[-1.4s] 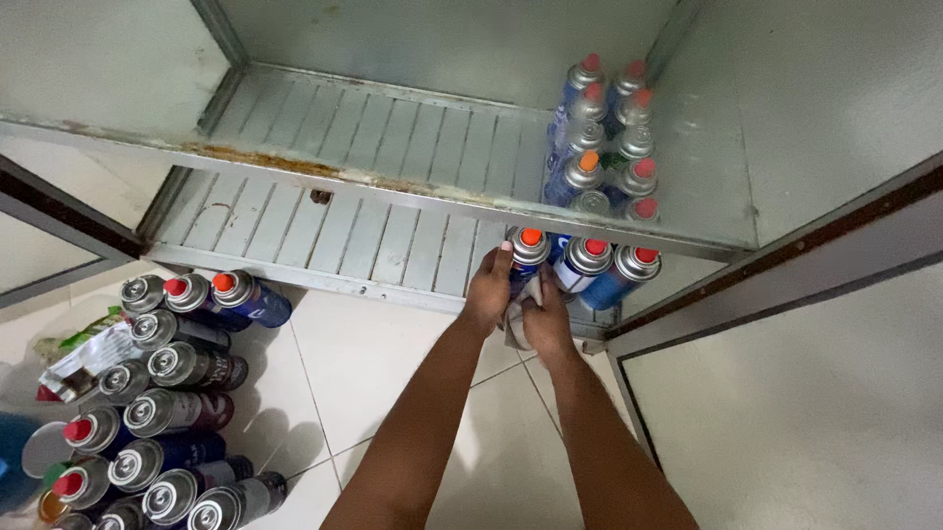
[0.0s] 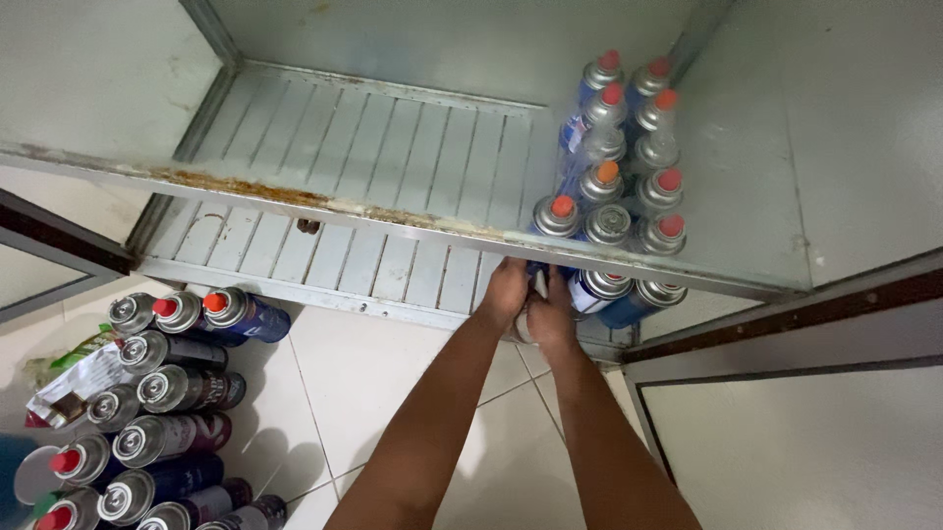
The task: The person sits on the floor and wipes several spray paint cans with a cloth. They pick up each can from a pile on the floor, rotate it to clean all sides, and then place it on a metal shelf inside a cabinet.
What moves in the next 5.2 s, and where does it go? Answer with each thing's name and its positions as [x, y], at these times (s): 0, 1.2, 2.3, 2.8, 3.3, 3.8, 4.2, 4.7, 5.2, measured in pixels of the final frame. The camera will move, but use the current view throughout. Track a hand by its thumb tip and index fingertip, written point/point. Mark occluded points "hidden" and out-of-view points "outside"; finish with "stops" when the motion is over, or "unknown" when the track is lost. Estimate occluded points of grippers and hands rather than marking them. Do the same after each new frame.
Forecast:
blue gas can with orange cap: [545, 243] [525, 306] stops
navy and white Tokai gas can: [248, 518] [259, 460] [350, 394] [423, 365] [438, 470] [372, 470] [307, 522] outside [410, 444]
beige wiping cloth: [529, 312] [360, 397] [380, 334] [458, 374] [504, 387] [463, 461] [422, 471] [451, 445] [462, 428]
left hand: [518, 246]/[530, 258] [308, 427]/[291, 403] [350, 409]/[354, 350] [380, 358]/[453, 320] [408, 496]/[451, 372] outside/[390, 408] outside/[329, 430] outside/[337, 444] [428, 487]/[424, 412]
right hand: [531, 295]/[550, 254] [358, 378]/[360, 368] [363, 372]/[349, 321] [437, 410]/[456, 334] [447, 422]/[515, 285] [427, 442]/[410, 344] [418, 470]/[398, 340] [443, 418]/[415, 400] [531, 397]/[480, 339]

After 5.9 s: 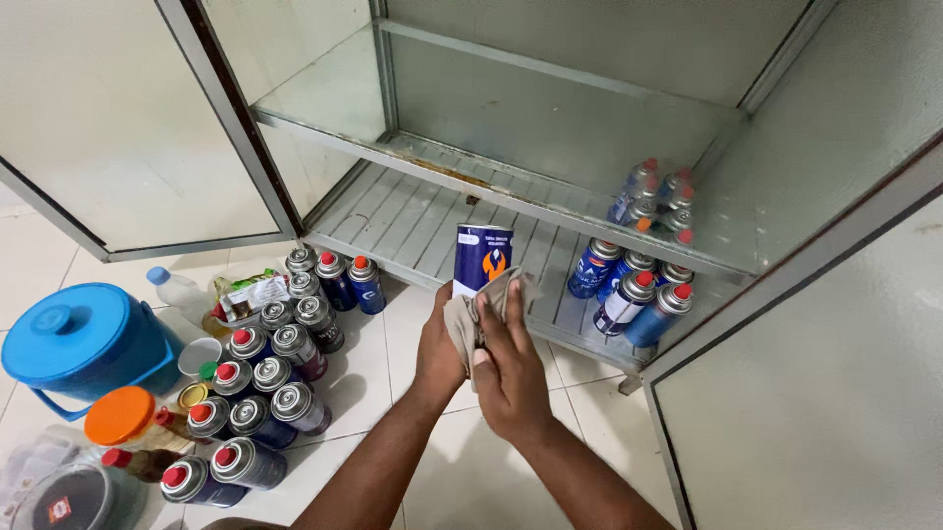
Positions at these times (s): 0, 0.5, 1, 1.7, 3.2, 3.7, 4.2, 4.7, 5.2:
navy and white Tokai gas can: [479, 290] [524, 296] [538, 326] [520, 348] [532, 321] [516, 309] [513, 311] [535, 334] [481, 294]
beige wiping cloth: [483, 312] [524, 310] [561, 321] [557, 369] [522, 347] [504, 358] [529, 344] [617, 294] [497, 302]
left hand: [481, 309]/[466, 278] [494, 315]/[501, 287] [529, 334]/[519, 306] [485, 304]/[554, 341] [506, 316]/[520, 320] [477, 301]/[524, 309] [479, 304]/[508, 304] [502, 318]/[536, 322] [450, 287]/[492, 282]
right hand: [485, 352]/[484, 297] [517, 310]/[582, 258] [559, 283]/[560, 243] [546, 340]/[520, 286] [518, 315]/[560, 280] [497, 332]/[534, 281] [532, 308]/[529, 296] [646, 263]/[658, 258] [503, 323]/[494, 294]

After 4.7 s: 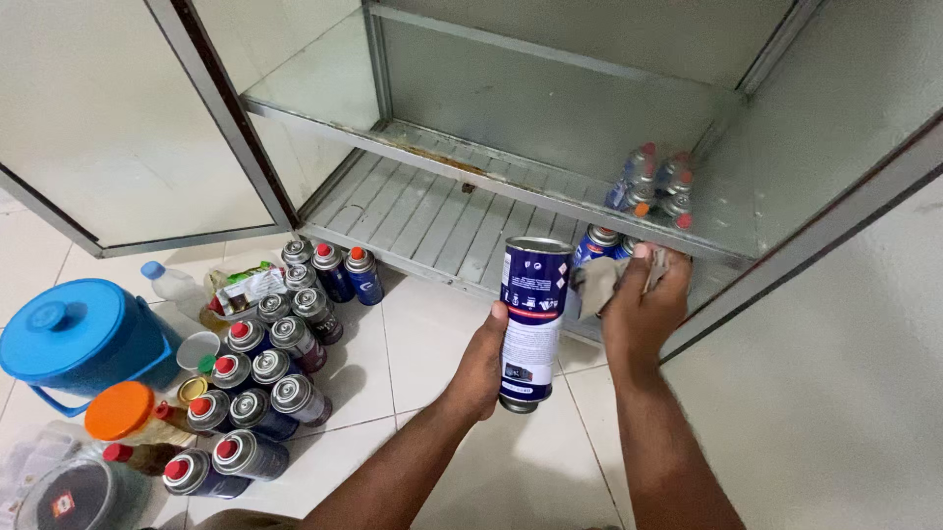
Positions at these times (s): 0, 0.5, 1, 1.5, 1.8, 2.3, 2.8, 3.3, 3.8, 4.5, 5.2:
navy and white Tokai gas can: [530, 322] [476, 283] [516, 299] [535, 326] [503, 303] [502, 310] [511, 312] [463, 282] [502, 302] [486, 301] [485, 312]
beige wiping cloth: [611, 280] [492, 290] [522, 303] [580, 299] [524, 293] [531, 290] [543, 271] [480, 309] [524, 296] [501, 303] [500, 286]
left hand: [497, 307]/[532, 311] [444, 276]/[487, 271] [481, 312]/[502, 285] [494, 305]/[542, 318] [467, 291]/[504, 294] [493, 300]/[521, 280] [486, 296]/[494, 259] [429, 260]/[472, 257] [492, 291]/[488, 264] [466, 270]/[473, 250] [435, 269]/[496, 262]
right hand: [641, 249]/[653, 243] [497, 311]/[488, 282] [512, 293]/[541, 257] [601, 264]/[556, 253] [518, 290]/[530, 279] [520, 294]/[538, 264] [528, 285]/[555, 245] [464, 332]/[498, 268] [508, 304]/[534, 255] [485, 313]/[526, 253] [483, 322]/[506, 263]

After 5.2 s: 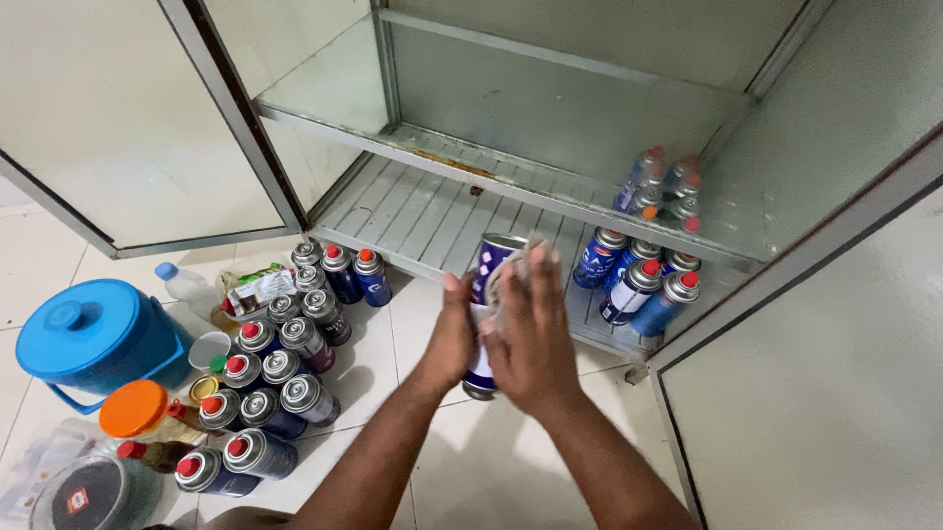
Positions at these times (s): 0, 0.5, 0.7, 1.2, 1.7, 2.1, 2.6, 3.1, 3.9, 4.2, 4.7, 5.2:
navy and white Tokai gas can: [492, 314] [523, 335] [529, 328] [524, 344] [486, 277] [499, 281] [519, 298] [503, 288] [511, 275] [530, 301] [515, 354] [514, 320]
beige wiping cloth: [507, 287] [572, 291] [569, 293] [570, 274] [501, 314] [530, 310] [547, 310] [529, 298] [574, 280] [585, 279] [568, 274] [556, 297]
left hand: [443, 270]/[503, 263] [536, 325]/[519, 295] [563, 372]/[516, 291] [512, 314]/[518, 300] [485, 287]/[478, 256] [521, 315]/[487, 272] [503, 301]/[506, 274] [511, 301]/[494, 265] [435, 266]/[454, 243] [485, 339]/[493, 269] [534, 343]/[536, 304] [523, 313]/[503, 267]
right hand: [490, 323]/[513, 264] [544, 288]/[569, 282] [540, 289]/[566, 283] [564, 278]/[576, 254] [475, 337]/[523, 279] [499, 326]/[541, 267] [498, 334]/[540, 270] [496, 324]/[536, 274] [593, 264]/[564, 258] [599, 268]/[574, 263] [576, 272]/[559, 261] [562, 293]/[541, 279]

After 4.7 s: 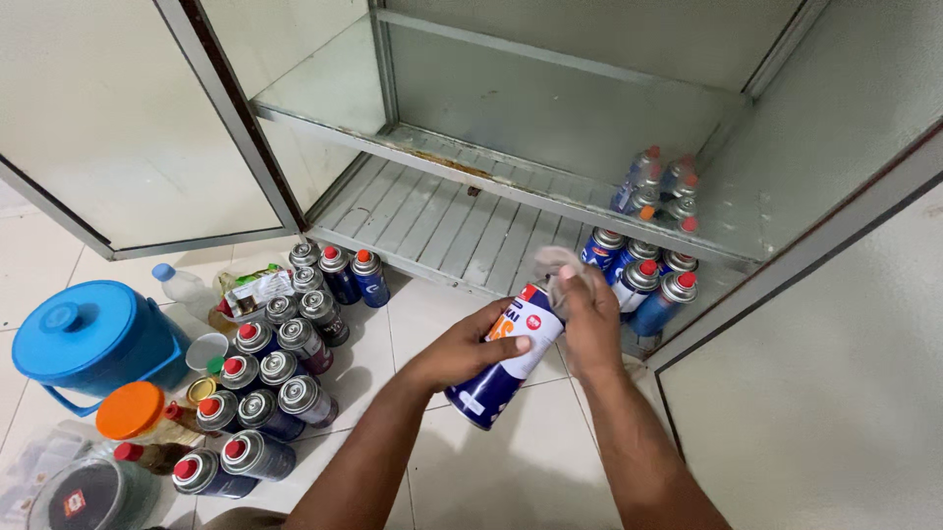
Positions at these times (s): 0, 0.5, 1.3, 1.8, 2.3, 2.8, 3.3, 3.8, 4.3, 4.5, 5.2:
navy and white Tokai gas can: [508, 353] [507, 320] [518, 315] [510, 286] [511, 328] [510, 371] [515, 316] [498, 361] [521, 320] [498, 351] [517, 311]
beige wiping cloth: [560, 274] [549, 297] [550, 276] [544, 292] [556, 289] [562, 295] [556, 283] [556, 292] [570, 280] [567, 288] [558, 284]
left hand: [527, 342]/[529, 304] [516, 313]/[496, 267] [530, 338]/[510, 279] [510, 320]/[486, 262] [528, 356]/[516, 283] [510, 361]/[534, 336] [541, 355]/[500, 283] [514, 350]/[529, 336] [540, 359]/[502, 310] [510, 326]/[528, 327] [545, 346]/[492, 284]
right hand: [568, 271]/[551, 261] [554, 293]/[534, 279] [564, 287]/[558, 252] [524, 289]/[543, 263] [537, 308]/[541, 258] [554, 309]/[536, 278] [530, 287]/[538, 262] [544, 298]/[540, 272] [545, 280]/[549, 258] [548, 290]/[547, 264] [544, 276]/[551, 255]

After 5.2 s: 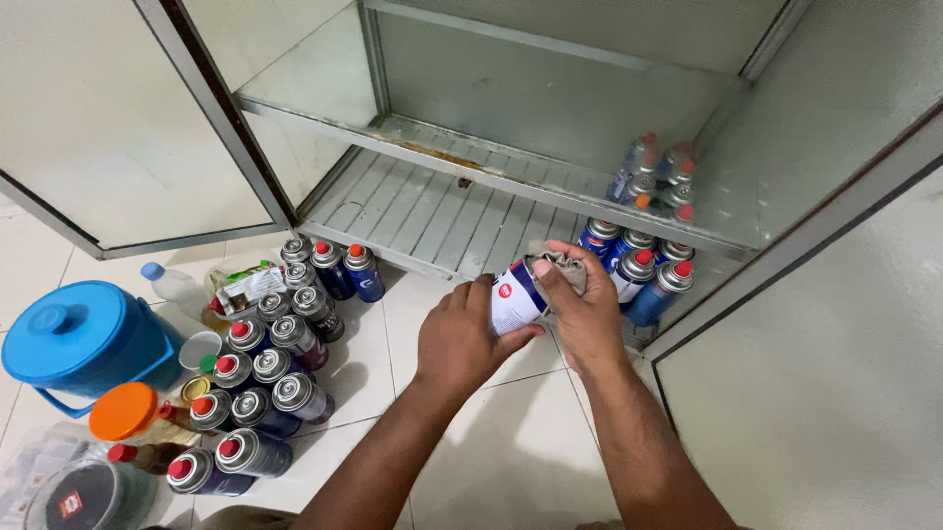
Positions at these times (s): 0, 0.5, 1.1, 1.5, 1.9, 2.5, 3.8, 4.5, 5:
navy and white Tokai gas can: [514, 302] [509, 339] [485, 298] [520, 333] [466, 297] [474, 278] [489, 274] [492, 287] [492, 278]
beige wiping cloth: [556, 274] [551, 266] [496, 299] [536, 292] [479, 293] [501, 306] [572, 262] [565, 298] [564, 288]
left hand: [542, 337]/[489, 275] [514, 304]/[526, 305] [461, 282]/[478, 262] [522, 329]/[516, 282] [448, 263]/[473, 254] [492, 287]/[464, 254] [441, 265]/[444, 257] [441, 260]/[473, 267] [440, 263]/[464, 259]
right hand: [541, 266]/[548, 245] [572, 261]/[548, 251] [492, 314]/[518, 268] [569, 278]/[554, 245] [474, 337]/[492, 273] [488, 323]/[517, 266] [588, 262]/[565, 247] [581, 271]/[562, 278] [583, 276]/[563, 257]

